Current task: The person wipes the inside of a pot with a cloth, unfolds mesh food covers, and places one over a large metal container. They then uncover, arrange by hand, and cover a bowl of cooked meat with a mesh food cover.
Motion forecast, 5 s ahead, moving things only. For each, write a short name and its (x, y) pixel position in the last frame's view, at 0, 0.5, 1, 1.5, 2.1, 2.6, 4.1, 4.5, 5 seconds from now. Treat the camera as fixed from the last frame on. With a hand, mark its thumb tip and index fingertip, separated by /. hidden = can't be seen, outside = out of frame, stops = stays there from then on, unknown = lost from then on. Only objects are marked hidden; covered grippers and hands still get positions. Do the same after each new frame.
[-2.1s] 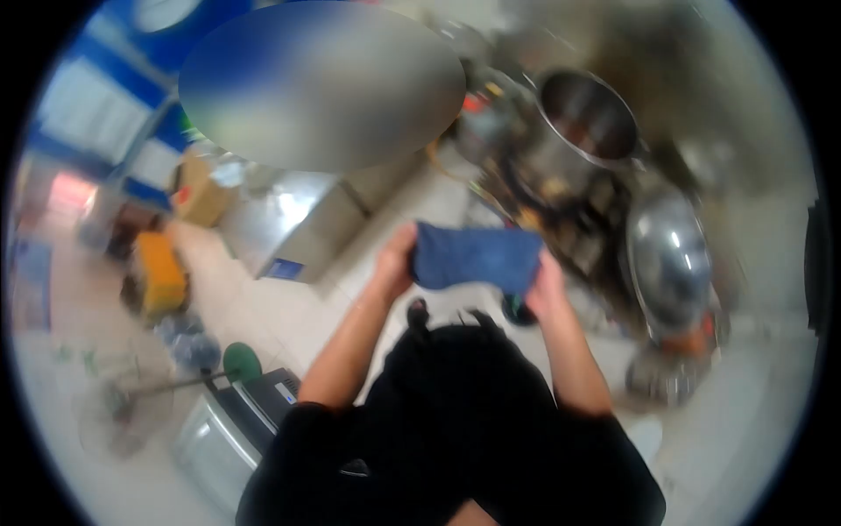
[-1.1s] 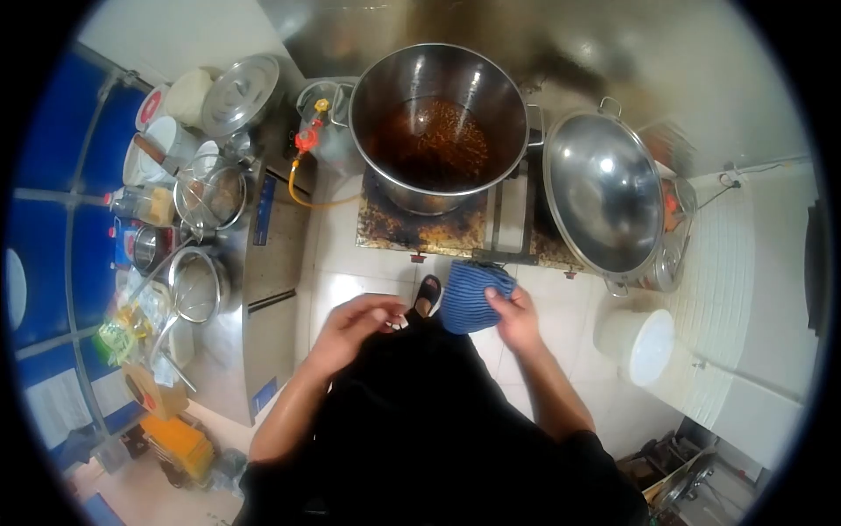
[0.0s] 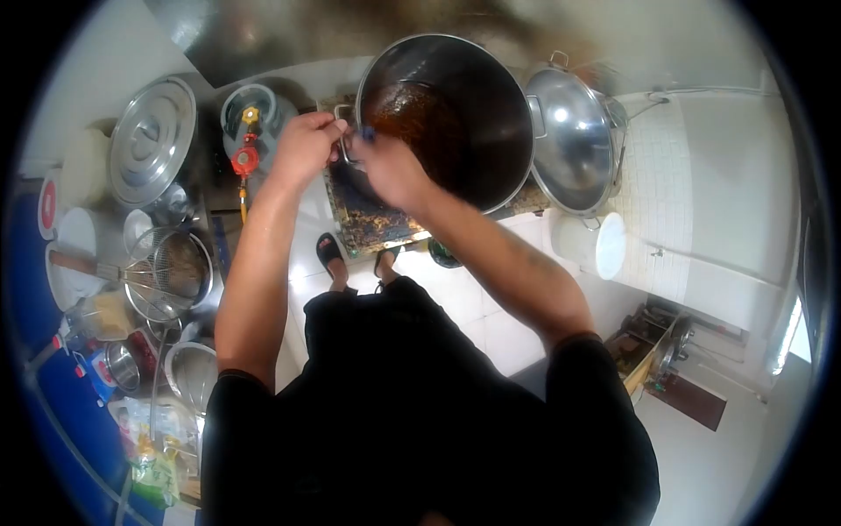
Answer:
blue striped cloth: (367, 135) (373, 62) (520, 142) (434, 31) (495, 123) (480, 115) hidden hidden hidden
left hand: (344, 124)/(345, 132) (306, 152)/(293, 163) (257, 260)/(265, 264) (325, 318)/(330, 318) (323, 322)/(326, 322) (338, 343)/(345, 344) (343, 353)/(349, 354) (339, 343)/(346, 346) (312, 218)/(308, 211)
right hand: (363, 143)/(366, 151) (359, 82)/(360, 86) (527, 163)/(522, 158) (461, 70)/(454, 63) (503, 133)/(501, 129) (494, 115)/(492, 116) (483, 107)/(479, 104) stops

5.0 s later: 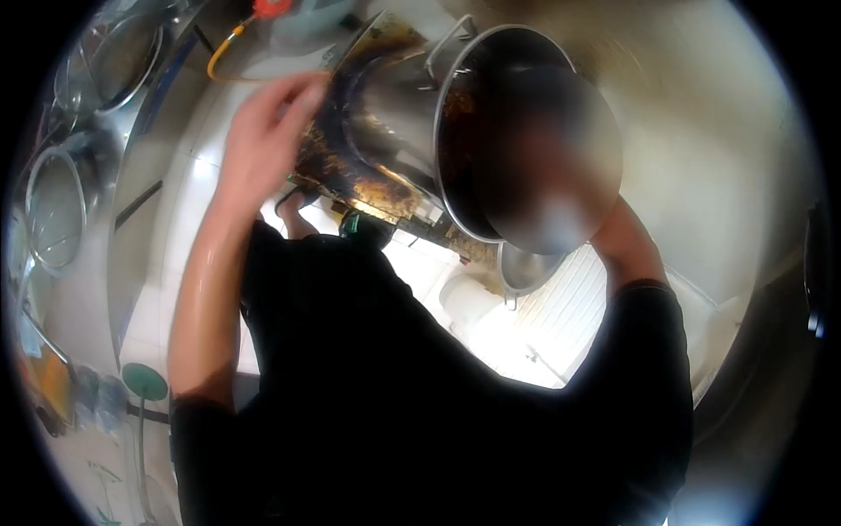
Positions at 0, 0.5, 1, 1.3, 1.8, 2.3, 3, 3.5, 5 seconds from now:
blue striped cloth: hidden hidden hidden (518, 134) hidden hidden hidden hidden (546, 266)
left hand: (313, 99)/(310, 90) (465, 28)/(440, 33) (454, 21)/(425, 19) (435, 16)/(405, 18) (156, 147)/(167, 157) (163, 210)/(167, 211) (164, 190)/(169, 193) (162, 187)/(167, 191) (563, 241)/(539, 238)
right hand: (522, 150)/(522, 146) (511, 157)/(511, 156) (519, 168)/(516, 166) (521, 159)/(520, 159) (495, 190)/(495, 191) (474, 206)/(472, 208) (455, 199)/(450, 206) (429, 180)/(425, 188) (538, 280)/(558, 254)

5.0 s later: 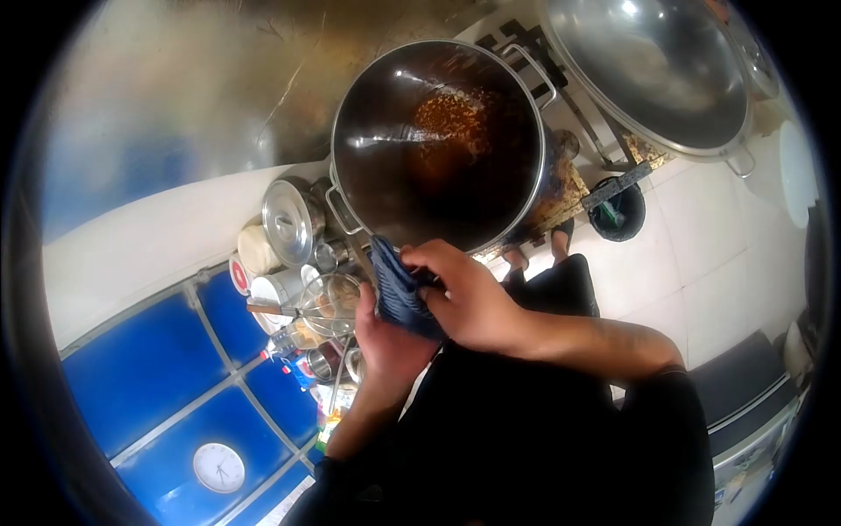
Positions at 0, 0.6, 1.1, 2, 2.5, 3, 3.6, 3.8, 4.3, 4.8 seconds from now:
blue striped cloth: (401, 289) (398, 186) (477, 219) (476, 221) hidden hidden hidden hidden (428, 228) (444, 224)
left hand: (364, 284)/(411, 258) (398, 197)/(398, 176) (474, 228)/(485, 223) (464, 224)/(476, 225) (446, 210)/(464, 219) (453, 217)/(454, 225) (518, 131)/(527, 134) (509, 177)/(514, 185) (419, 233)/(426, 234) (430, 221)/(450, 223)
right hand: (428, 292)/(412, 260) (544, 303)/(543, 285) (584, 314)/(584, 309) (587, 305)/(584, 304) (588, 310)/(586, 310) (590, 314)/(588, 314) (594, 308)/(593, 308) (591, 308)/(590, 307) (579, 299)/(576, 297) (581, 305)/(577, 302)

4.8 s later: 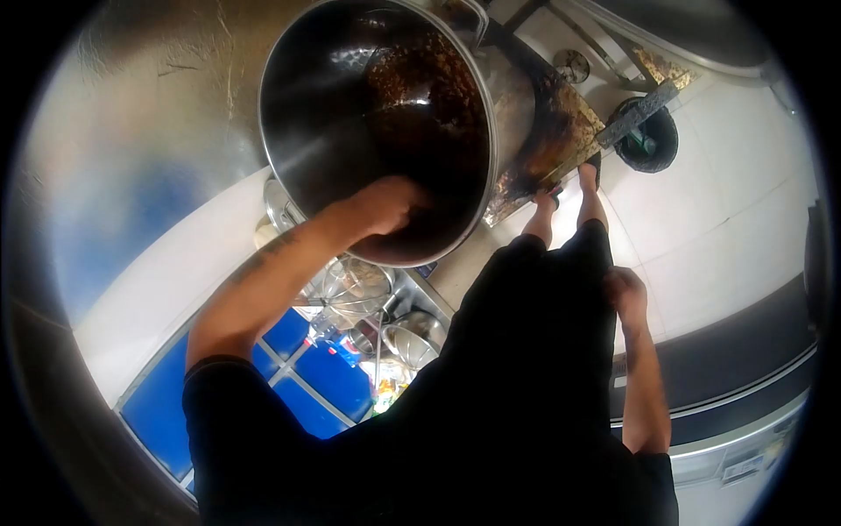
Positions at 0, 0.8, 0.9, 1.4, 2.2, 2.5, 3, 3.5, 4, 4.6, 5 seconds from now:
blue striped cloth: (420, 210) (333, 96) (341, 124) (336, 94) (358, 165) (344, 126) (344, 126) (310, 101) (312, 103) (306, 124) (301, 134)
left hand: (402, 211)/(428, 206) (333, 135)/(331, 133) (339, 158)/(338, 156) (332, 136)/(330, 134) (350, 180)/(350, 179) (339, 154)/(337, 152) (340, 157)/(338, 155) (314, 138)/(311, 140) (310, 138)/(309, 137) (305, 161)/(304, 158) (299, 168)/(297, 168)
right hand: (613, 277)/(609, 272) (626, 288)/(621, 282) (624, 286)/(619, 281) (622, 291)/(618, 286) (624, 284)/(620, 277) (625, 286)/(621, 279) (626, 282)/(622, 276) (619, 277)/(615, 272) (618, 276)/(614, 270) (617, 270)/(612, 265) (622, 269)/(618, 264)

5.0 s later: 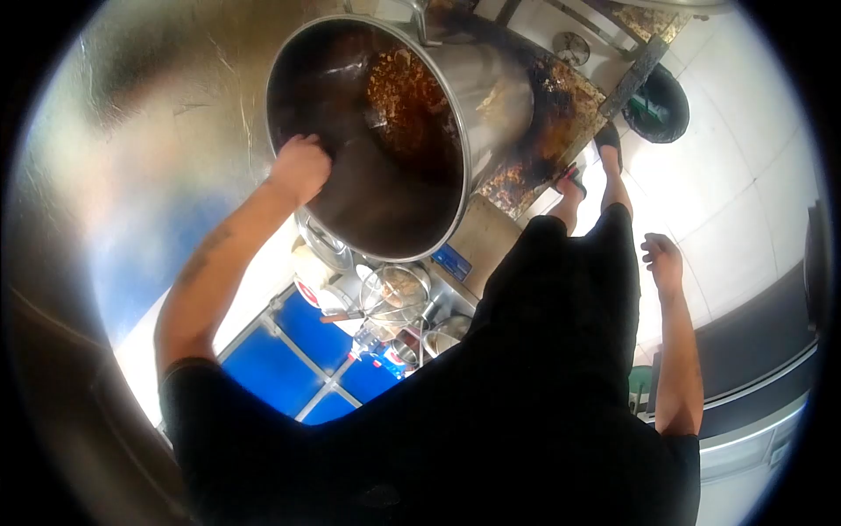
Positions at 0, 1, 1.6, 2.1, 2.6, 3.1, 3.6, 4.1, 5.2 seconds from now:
blue striped cloth: (313, 145) (341, 140) (301, 316) (338, 369) (339, 369) (366, 401) (358, 284) (346, 78) (296, 126)
left hand: (315, 176)/(313, 176) (341, 166)/(341, 167) (280, 328)/(283, 281) (318, 374)/(326, 343) (331, 364)/(313, 350) (377, 406)/(346, 390) (473, 422)/(460, 407) (570, 353)/(572, 345) (604, 335)/(607, 328)
right hand: (650, 242)/(646, 238) (644, 249)/(640, 243) (633, 248)/(628, 226) (322, 366)/(325, 349) (329, 369)/(323, 353) (406, 407)/(386, 350) (351, 299)/(336, 268) (352, 78)/(357, 72) (314, 116)/(312, 112)

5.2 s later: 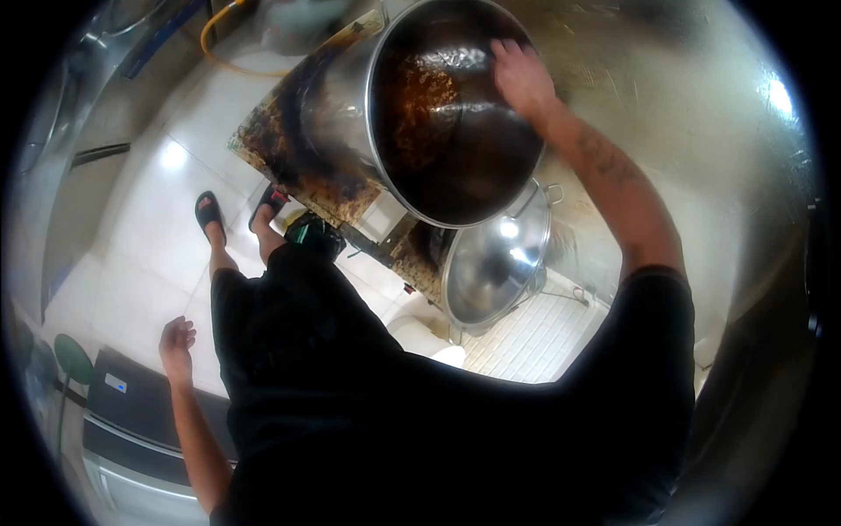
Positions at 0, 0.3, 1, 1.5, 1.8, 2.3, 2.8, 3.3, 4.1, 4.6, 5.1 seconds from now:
blue striped cloth: (510, 55) (492, 92) (468, 56) (462, 56) (455, 54) (468, 73) (474, 76) (475, 91) (470, 150) (403, 158) (428, 278)
left hand: (182, 324)/(184, 318) (183, 337)/(186, 330) (198, 346)/(202, 343) (202, 338)/(207, 335) (202, 338)/(209, 335) (201, 334)/(207, 332) (194, 336)/(201, 333) (193, 338)/(200, 335) (182, 334)/(189, 332) (155, 306)/(159, 301) (128, 285)/(132, 279)
right hand: (503, 79)/(504, 75) (490, 113)/(492, 112) (464, 81)/(463, 75) (468, 83)/(464, 73) (460, 77)/(458, 67) (473, 95)/(477, 94) (479, 103)/(482, 102) (482, 114)/(486, 115) (473, 157)/(475, 161) (412, 159)/(386, 131) (442, 279)/(433, 236)

